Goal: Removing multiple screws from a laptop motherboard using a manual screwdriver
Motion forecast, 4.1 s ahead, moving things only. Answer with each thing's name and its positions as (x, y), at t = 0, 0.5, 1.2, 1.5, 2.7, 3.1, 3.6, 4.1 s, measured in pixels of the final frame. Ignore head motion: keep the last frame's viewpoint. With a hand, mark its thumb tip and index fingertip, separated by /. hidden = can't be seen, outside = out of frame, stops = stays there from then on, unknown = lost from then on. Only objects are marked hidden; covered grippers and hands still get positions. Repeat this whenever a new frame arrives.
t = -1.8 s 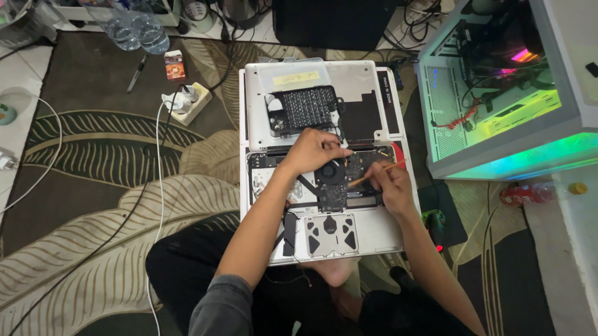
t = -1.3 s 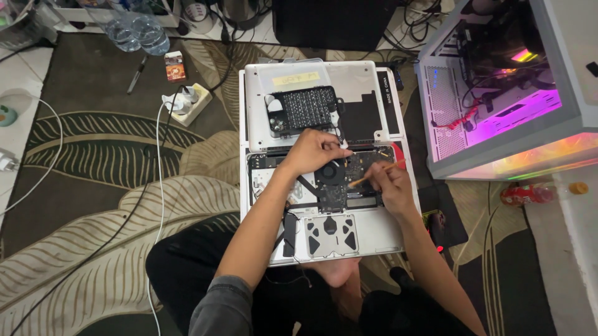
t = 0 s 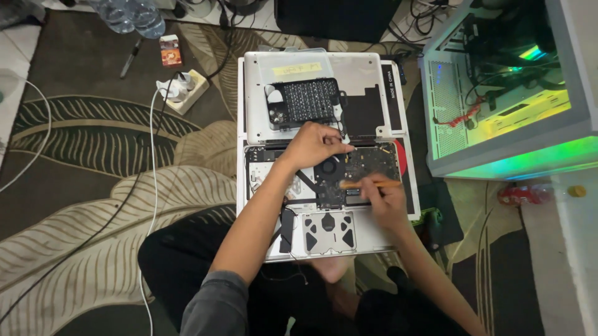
small orange-handled brush: (370, 185) (371, 186) (371, 192) (371, 198) (354, 196) (363, 194) (382, 185) (384, 178)
right hand: (366, 180)/(358, 191) (370, 179)/(359, 193) (363, 188)/(359, 197) (361, 192)/(357, 202) (343, 198)/(341, 200) (354, 191)/(351, 206) (380, 177)/(371, 190) (384, 169)/(372, 183)

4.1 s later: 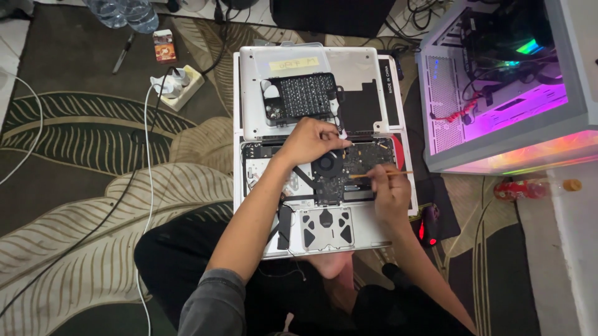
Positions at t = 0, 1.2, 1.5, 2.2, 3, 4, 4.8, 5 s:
small orange-handled brush: (380, 175) (376, 158) (374, 159) (380, 158) (386, 161) (385, 163) (386, 163) (382, 167)
black and white flex cable: (336, 115) (328, 108) stops
left hand: (344, 148)/(338, 146) (340, 139)/(336, 139) stops
right hand: (380, 166)/(368, 179) (371, 155)/(362, 159) (370, 156)/(360, 159) (379, 151)/(366, 159) (390, 152)/(373, 163) (386, 154)/(371, 169) (387, 155)/(371, 168) (383, 155)/(370, 173)

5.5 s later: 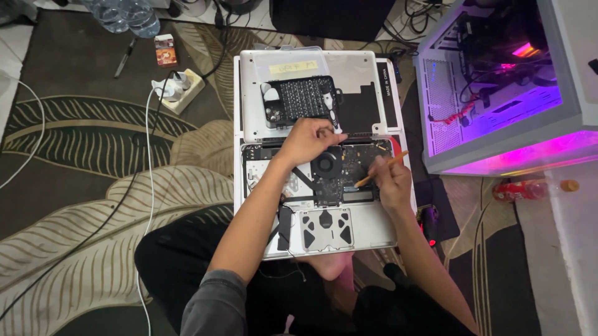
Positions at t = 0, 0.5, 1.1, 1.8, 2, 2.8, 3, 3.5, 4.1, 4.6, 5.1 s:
small orange-handled brush: (381, 169) (381, 172) (382, 169) (378, 171) (384, 169) (383, 175) (386, 182) (391, 176) (393, 183) (384, 168) (390, 163)
black and white flex cable: (331, 108) (331, 109) (331, 109) (330, 108) (330, 108) (329, 107) (334, 104) (342, 109) stops
right hand: (380, 157)/(370, 176) (377, 160)/(369, 179) (379, 157)/(368, 177) (372, 162)/(365, 176) (381, 158)/(370, 173) (380, 162)/(371, 181) (378, 170)/(375, 188) (383, 171)/(378, 173) (390, 174)/(378, 187) (378, 164)/(372, 174) (388, 155)/(377, 168)

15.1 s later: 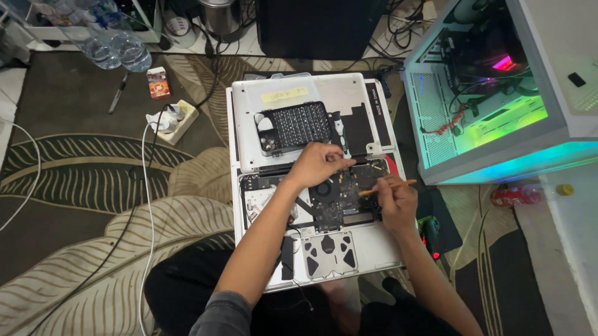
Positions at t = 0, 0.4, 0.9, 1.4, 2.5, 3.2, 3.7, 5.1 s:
black and white flex cable: (341, 134) (341, 134) (341, 134) (341, 134) (340, 134) (340, 134) (341, 134) (359, 154)
left hand: (349, 165)/(344, 166) (349, 165)/(342, 166) (349, 166)/(342, 166) (349, 166)/(343, 166) (349, 166)/(343, 166) (349, 165)/(343, 166) (348, 166)/(342, 166) (355, 177)/(352, 173)
right hand: (381, 179)/(373, 192) (380, 179)/(372, 194) (381, 179)/(373, 190) (379, 181)/(372, 196) (380, 181)/(372, 193) (380, 181)/(372, 196) (381, 180)/(373, 194) (370, 184)/(371, 180)

